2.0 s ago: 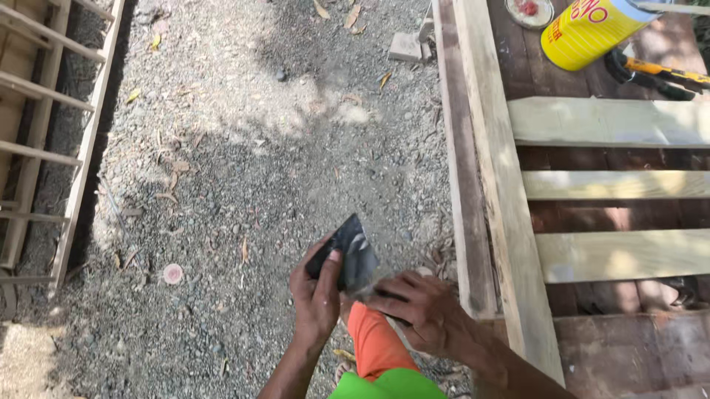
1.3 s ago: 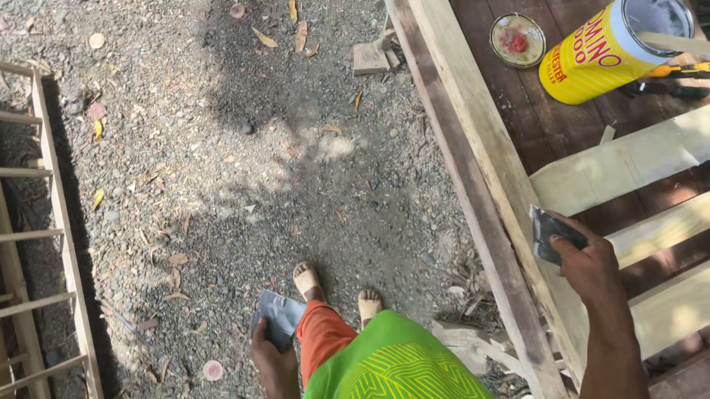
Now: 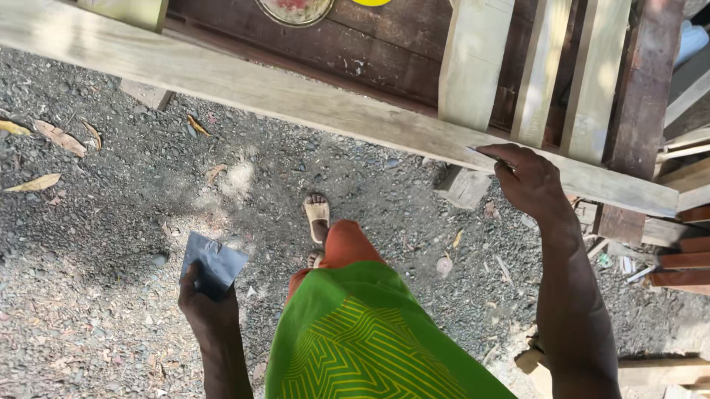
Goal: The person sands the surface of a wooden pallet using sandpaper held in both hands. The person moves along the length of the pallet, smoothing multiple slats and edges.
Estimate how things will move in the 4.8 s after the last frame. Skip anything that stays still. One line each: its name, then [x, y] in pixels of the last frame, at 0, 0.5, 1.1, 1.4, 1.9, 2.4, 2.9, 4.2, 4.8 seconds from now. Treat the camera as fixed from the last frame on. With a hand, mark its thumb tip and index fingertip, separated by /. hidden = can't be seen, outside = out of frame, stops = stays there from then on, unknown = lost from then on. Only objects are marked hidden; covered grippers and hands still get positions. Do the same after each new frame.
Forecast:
metal putty scraper with black grip: [213, 265] [202, 222] [209, 180] [211, 190] [221, 197] [107, 164] outside outside outside
metal putty scraper with black grip: [488, 154] [548, 149] [445, 136] [453, 142] [450, 138] [233, 66] outside outside outside
left hand: [192, 267]/[200, 250] [179, 213]/[188, 202] [187, 166]/[199, 156] [190, 180]/[200, 169] [199, 191]/[211, 182] [85, 171]/[94, 158] outside outside outside
right hand: [496, 165]/[481, 143] [555, 162]/[544, 133] [457, 151]/[443, 123] [459, 166]/[441, 143] [460, 151]/[446, 128] [244, 78]/[224, 51] outside outside outside

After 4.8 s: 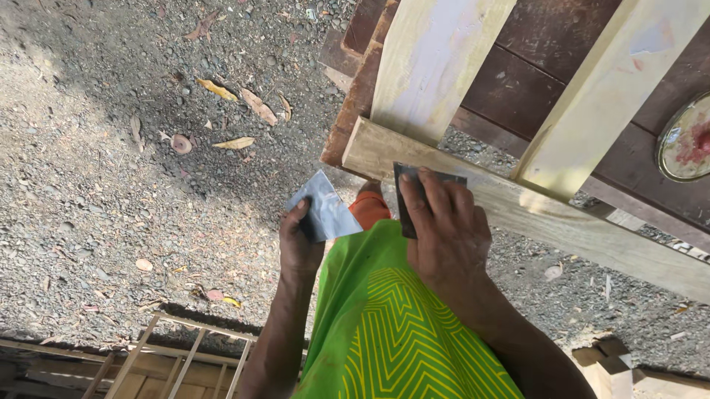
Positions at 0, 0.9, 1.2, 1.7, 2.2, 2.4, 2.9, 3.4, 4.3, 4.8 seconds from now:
metal putty scraper with black grip: [324, 208] [314, 220] [316, 227] [389, 212] [470, 247] [455, 266] [333, 180] [314, 183] [332, 174] [326, 171]
metal putty scraper with black grip: [425, 195] [400, 190] [376, 256] [506, 267] [488, 270] [515, 275] [504, 211] [522, 216] [478, 211] [551, 231]
left hand: [304, 205]/[313, 196] [293, 215]/[305, 200] [302, 228]/[320, 215] [363, 212]/[373, 208] [462, 257]/[473, 230] [438, 265]/[447, 247] [307, 174]/[306, 161] [263, 179]/[291, 161] [280, 161]/[308, 143] [279, 160]/[305, 150]
right hand: [404, 223]/[406, 178] [384, 225]/[381, 176] [369, 283]/[365, 247] [500, 278]/[496, 242] [493, 278]/[492, 245] [513, 287]/[523, 252] [468, 238]/[481, 204] [484, 233]/[500, 203] [454, 239]/[465, 194] [537, 252]/[534, 221]

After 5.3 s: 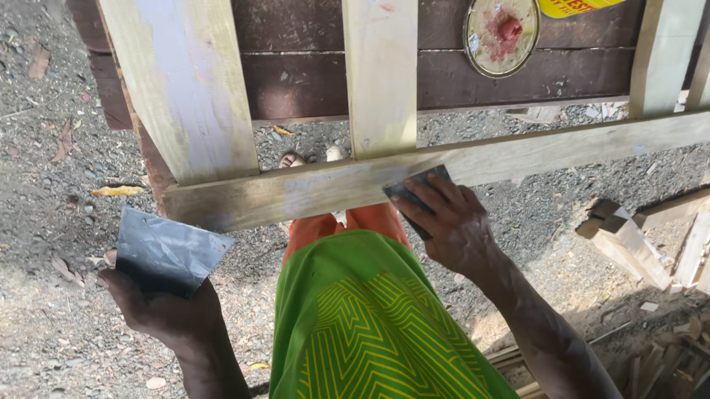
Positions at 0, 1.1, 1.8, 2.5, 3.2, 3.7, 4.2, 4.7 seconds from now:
metal putty scraper with black grip: [169, 254] [221, 226] [453, 199] [593, 170] [541, 145] [518, 157] [564, 163] [608, 229]
metal putty scraper with black grip: [420, 197] [466, 176] [557, 193] [637, 224] [652, 162] [645, 147] [656, 197] [533, 263]
left hand: [98, 278]/[128, 235] [153, 238]/[186, 201] [443, 206]/[451, 195] [597, 155]/[594, 153] [536, 128]/[533, 130] [506, 158]/[513, 143] [562, 151]/[554, 143] [614, 211]/[610, 205]
right hand: [424, 217]/[398, 197] [459, 203]/[446, 182] [545, 201]/[560, 177] [624, 224]/[639, 207] [656, 170]/[647, 150] [643, 158]/[631, 143] [663, 208]/[666, 186] [530, 260]/[530, 256]

